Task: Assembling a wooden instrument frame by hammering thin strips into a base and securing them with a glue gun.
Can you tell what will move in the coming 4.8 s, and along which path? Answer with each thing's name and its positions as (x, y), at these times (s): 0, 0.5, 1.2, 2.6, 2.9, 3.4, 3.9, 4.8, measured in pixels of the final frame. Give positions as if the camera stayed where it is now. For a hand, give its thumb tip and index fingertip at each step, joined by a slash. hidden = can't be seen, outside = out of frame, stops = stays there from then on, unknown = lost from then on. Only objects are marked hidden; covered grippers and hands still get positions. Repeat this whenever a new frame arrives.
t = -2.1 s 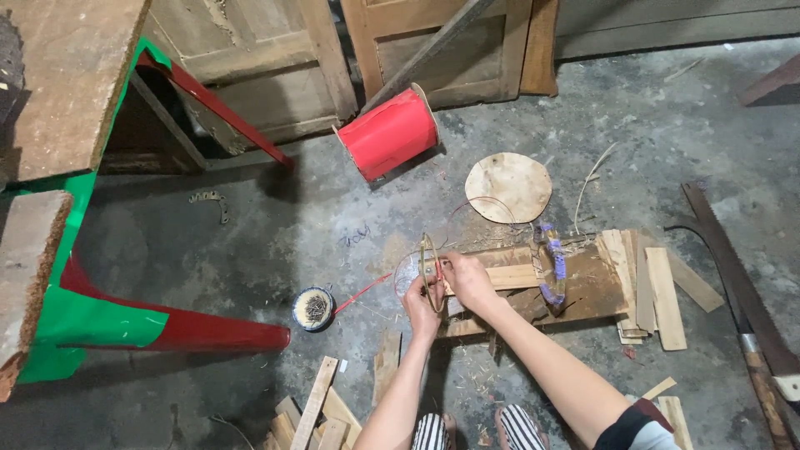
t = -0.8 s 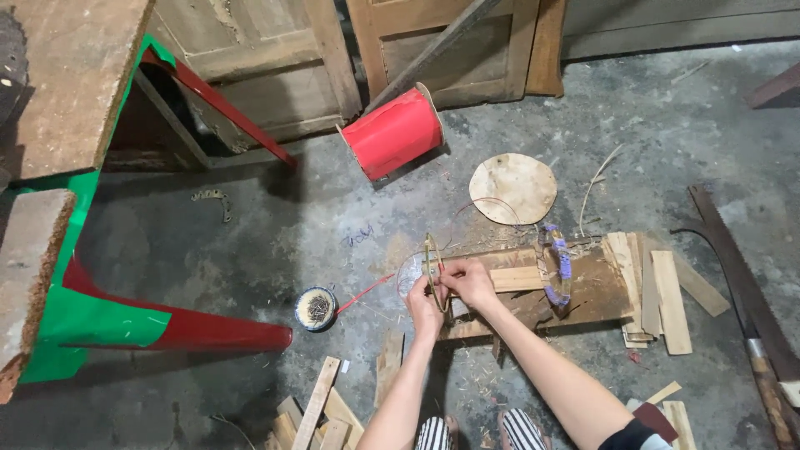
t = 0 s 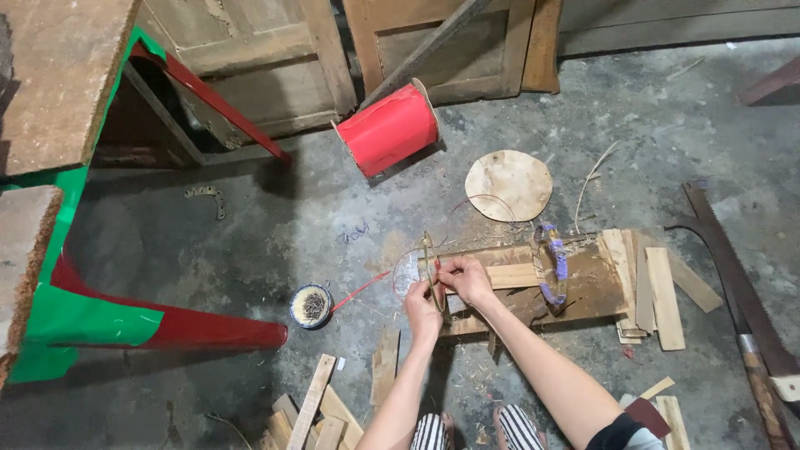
wooden-handled claw hammer: (495, 346) (495, 346) (495, 346) (495, 346) (540, 361) (513, 348) (480, 310) (479, 309)
right hand: (440, 276)/(440, 271) (436, 279)/(439, 272) (435, 283)/(436, 277) (495, 336)/(495, 324) (523, 376)/(547, 340) (501, 355)/(500, 324) (461, 311)/(462, 304) (461, 306)/(461, 295)

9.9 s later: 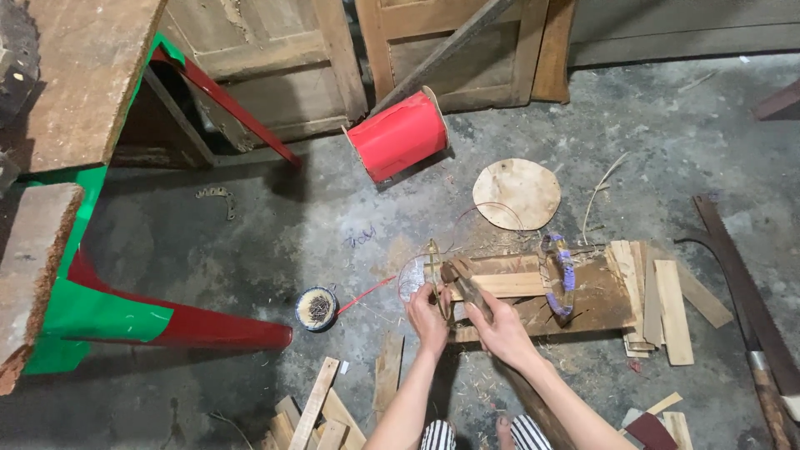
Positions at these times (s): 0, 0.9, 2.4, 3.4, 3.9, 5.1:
bamboo hoop with red binding: (438, 279) (435, 279) (435, 280) (436, 279) (439, 279) (468, 272)
wooden-handled claw hammer: (484, 310) (480, 313) (562, 374) hidden hidden hidden
wooden slat frame with purple-wrapped hoop: (529, 284) (529, 284) (529, 284) (529, 284) (532, 281) (544, 299)
right hand: (468, 310)/(465, 312) (468, 317)/(467, 304) (558, 394)/(573, 365) (456, 294)/(454, 285) (445, 276)/(446, 269) (450, 271)/(453, 271)

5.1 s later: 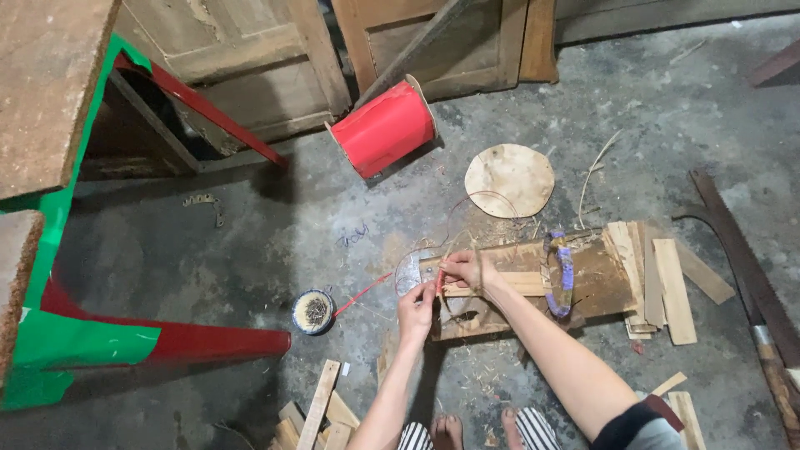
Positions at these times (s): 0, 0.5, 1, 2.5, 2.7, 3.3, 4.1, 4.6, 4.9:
bamboo hoop with red binding: (460, 266) (410, 264) (428, 294) (520, 322) (516, 317) (514, 312) (418, 303) (461, 329) (467, 328)
left hand: (432, 285)/(435, 282) (433, 291)/(435, 278) (433, 317)/(442, 299) (488, 359)/(470, 330) (473, 346)/(455, 310) (443, 320)/(455, 313) (430, 306)/(432, 294) (419, 308)/(414, 292) (420, 308)/(414, 289)
right hand: (441, 267)/(445, 266) (444, 255)/(454, 251) (456, 282)/(455, 273) (484, 296)/(474, 287) (473, 289)/(463, 277) (459, 288)/(453, 284) (459, 285)/(460, 273) (429, 314)/(426, 295) (432, 306)/(429, 294)

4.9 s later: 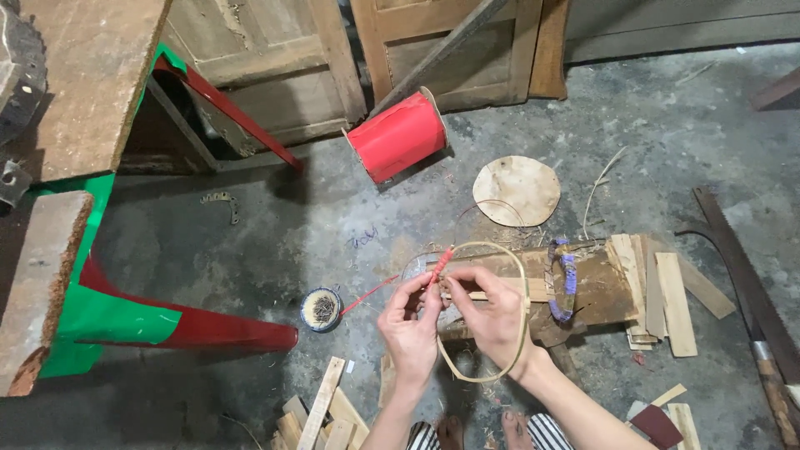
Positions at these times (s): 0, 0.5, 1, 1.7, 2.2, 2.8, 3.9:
bamboo hoop with red binding: (482, 311) (476, 303) (472, 265) (436, 274) (443, 269) (460, 278) (442, 274)
left hand: (437, 292)/(432, 274) (441, 292)/(434, 275) (445, 280)/(443, 271) (444, 291)/(437, 288) (448, 290)/(441, 283) (450, 291)/(444, 286) (452, 288)/(450, 283)
right hand: (451, 289)/(448, 277) (449, 287)/(446, 278) (455, 270)/(454, 269) (471, 294)/(465, 291) (470, 296)/(461, 290) (462, 290)/(456, 283) (458, 288)/(448, 281)

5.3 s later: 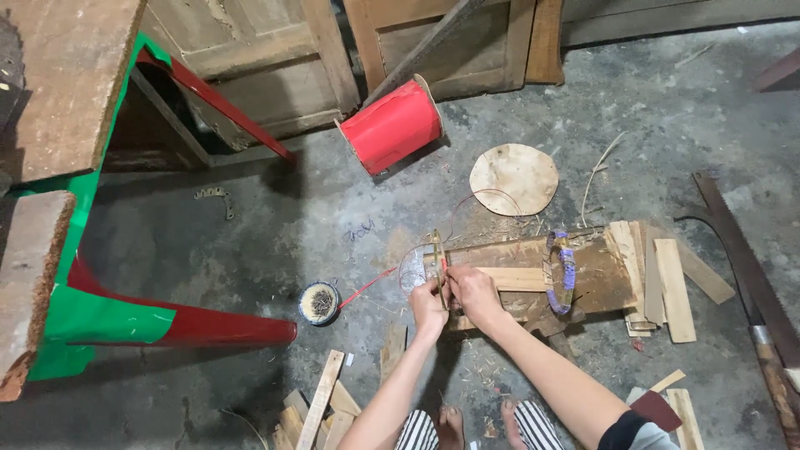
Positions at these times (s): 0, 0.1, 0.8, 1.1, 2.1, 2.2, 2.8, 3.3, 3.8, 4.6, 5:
wooden-handled claw hammer: (560, 345) (560, 345) (560, 345) (546, 354) (563, 387) (553, 400) (486, 306) (486, 303) (486, 306) (481, 299) (481, 300)
right hand: (451, 281)/(449, 283) (451, 281)/(449, 282) (467, 293)/(460, 282) (529, 368)/(526, 347) (562, 418)/(575, 393) (548, 421)/(558, 395) (474, 316)/(479, 288) (475, 306)/(474, 281) (475, 311)/(474, 287) (468, 301)/(470, 280) (468, 303)/(470, 281)

